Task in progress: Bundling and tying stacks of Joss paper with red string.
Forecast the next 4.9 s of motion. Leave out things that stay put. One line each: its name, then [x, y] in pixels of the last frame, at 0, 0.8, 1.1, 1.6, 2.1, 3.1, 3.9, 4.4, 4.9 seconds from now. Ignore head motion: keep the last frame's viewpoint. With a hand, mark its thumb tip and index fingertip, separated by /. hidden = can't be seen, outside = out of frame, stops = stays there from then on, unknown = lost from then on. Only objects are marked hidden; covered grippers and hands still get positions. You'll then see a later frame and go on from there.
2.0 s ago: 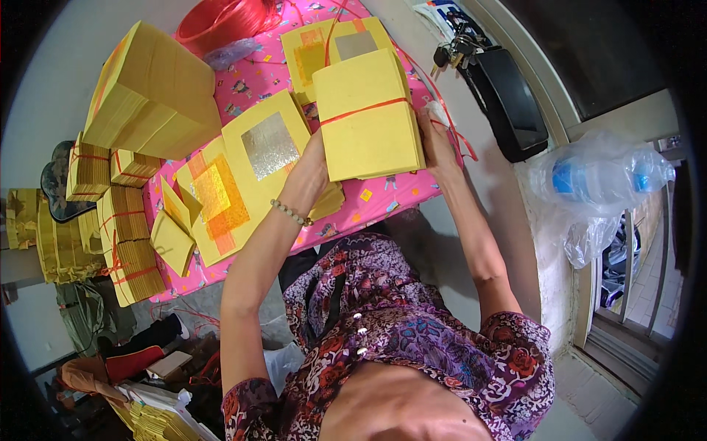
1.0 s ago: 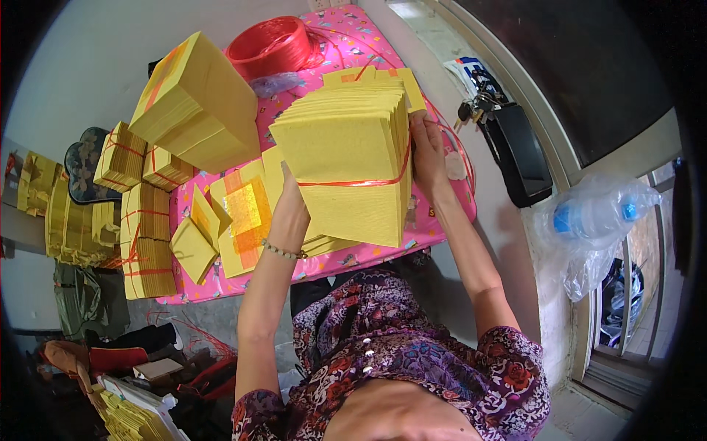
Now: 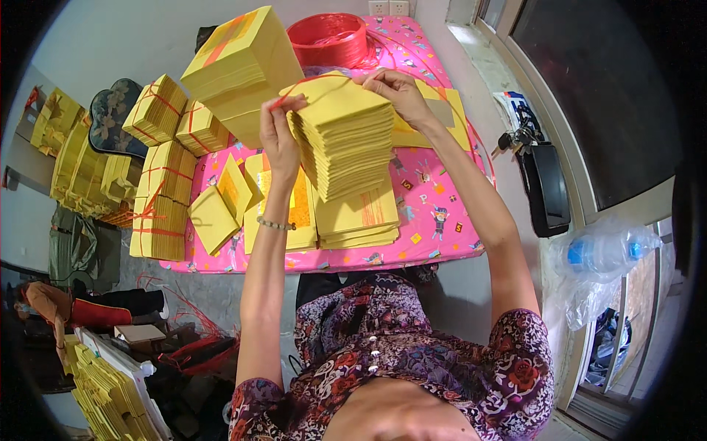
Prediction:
stack of folded yellow joss paper: [342, 132] [357, 151] [358, 153] [358, 155] [357, 157] [356, 153] [357, 156] [357, 159] [349, 156]
length of red plastic string: [320, 77] [345, 102] [346, 94] [354, 98] [356, 100] [359, 121] [354, 131] [349, 138] [345, 134]
left hand: [276, 105]/[290, 99] [316, 117]/[326, 121] [326, 104]/[337, 96] [339, 99]/[347, 109] [336, 96]/[348, 107] [338, 116]/[340, 114] [327, 131]/[331, 129] [324, 133]/[326, 131] [307, 115]/[314, 115]
right hand: [368, 82]/[362, 84] [339, 94]/[347, 95] [343, 99]/[346, 98] [358, 108]/[380, 101] [369, 115]/[389, 116] [400, 126]/[414, 130] [407, 128]/[420, 134] [411, 181]/[415, 192] [398, 186]/[404, 194]

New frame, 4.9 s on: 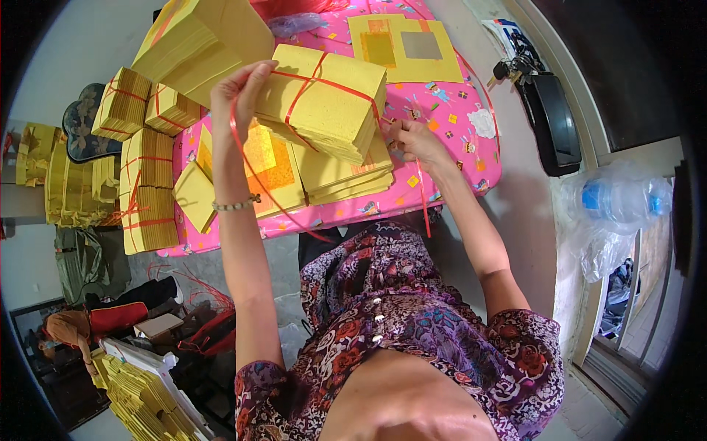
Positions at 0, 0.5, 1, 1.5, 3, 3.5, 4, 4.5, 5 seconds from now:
stack of folded yellow joss paper: [321, 103] [318, 101] [300, 107] [309, 120] [298, 108] [287, 105] [292, 107] stops
length of red plastic string: [314, 79] [312, 81] [293, 99] [308, 116] [284, 91] [335, 62] [337, 54] [339, 80] [340, 77]
left hand: [265, 67]/[274, 66] [261, 82]/[270, 89] [236, 103]/[243, 91] [248, 106]/[261, 97] [274, 63]/[279, 60] [349, 75]/[329, 86] [334, 65]/[323, 84] [335, 78]/[334, 89] [323, 87]/[339, 70]
right hand: [384, 127]/[392, 134] [376, 125]/[373, 121] [382, 103]/[383, 69] [389, 110]/[375, 84] [348, 56]/[361, 38] [284, 35]/[304, 20] [359, 31]/[346, 32] [357, 92]/[355, 87] [344, 72]/[335, 81]

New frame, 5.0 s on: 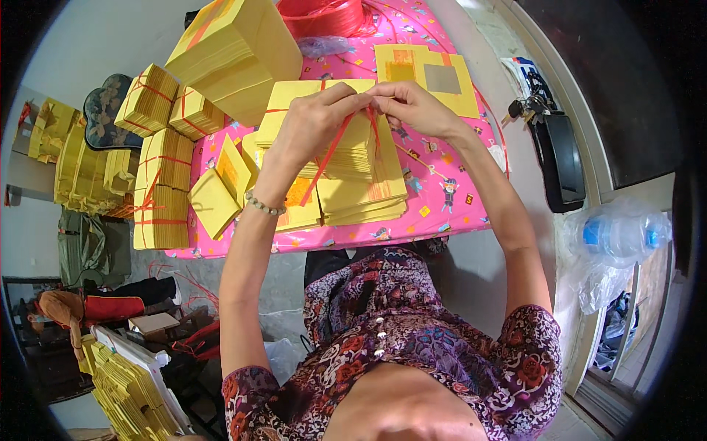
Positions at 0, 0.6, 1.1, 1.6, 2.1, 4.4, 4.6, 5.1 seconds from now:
length of red plastic string: [369, 106] [372, 104] [369, 113] [377, 119] [372, 118] [373, 125] [370, 123] [363, 111]
left hand: [353, 114]/[369, 100] [356, 107]/[360, 99] [342, 111]/[341, 106] [361, 103]/[365, 107] [348, 94]/[350, 101] [357, 115]/[365, 114] [357, 111]/[365, 108] [355, 108]/[359, 99]
right hand: [373, 102]/[363, 109] [387, 109]/[399, 104] [391, 117]/[404, 119] [390, 124]/[401, 125] [386, 121]/[398, 123] [376, 115]/[368, 111] [372, 117]/[368, 113] [376, 106]/[366, 102]

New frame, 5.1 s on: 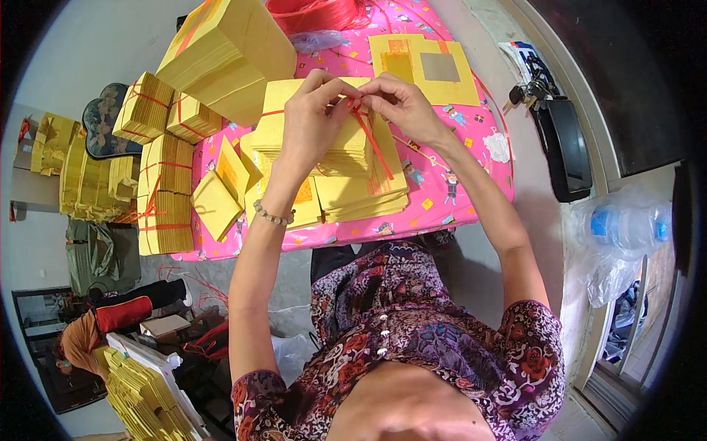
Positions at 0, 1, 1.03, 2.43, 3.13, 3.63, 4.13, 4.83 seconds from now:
stack of folded yellow joss paper: [318, 129] [322, 128] [323, 128] [312, 125] [335, 129] stops
length of red plastic string: [356, 106] [353, 109] [354, 108] [312, 110] [334, 127] [337, 121] stops
left hand: [348, 102]/[351, 94] [331, 119]/[324, 106] [331, 120]/[323, 105] [265, 144]/[263, 127] [298, 124]/[295, 130] [294, 118]/[279, 107] [291, 120]/[279, 108] [304, 146]/[284, 132]
right hand: [370, 99]/[359, 96] [381, 103]/[385, 99] [380, 100]/[383, 96] [376, 118]/[373, 95] [383, 92]/[381, 101] [387, 86]/[368, 91] [384, 90]/[373, 82] [374, 131]/[389, 94]

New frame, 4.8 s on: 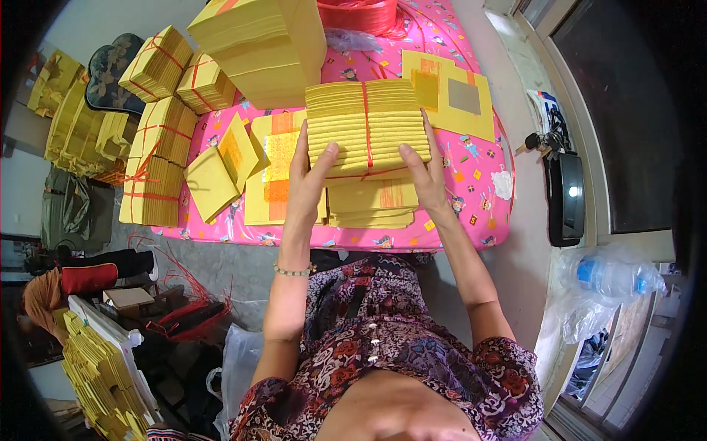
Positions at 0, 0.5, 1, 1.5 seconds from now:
left hand: [331, 143]/[307, 123] [327, 120]/[307, 105] [319, 121]/[307, 108] [330, 149]/[306, 120]
right hand: [404, 145]/[422, 112] [406, 104]/[403, 90] [425, 112]/[411, 99] [400, 160]/[415, 128]

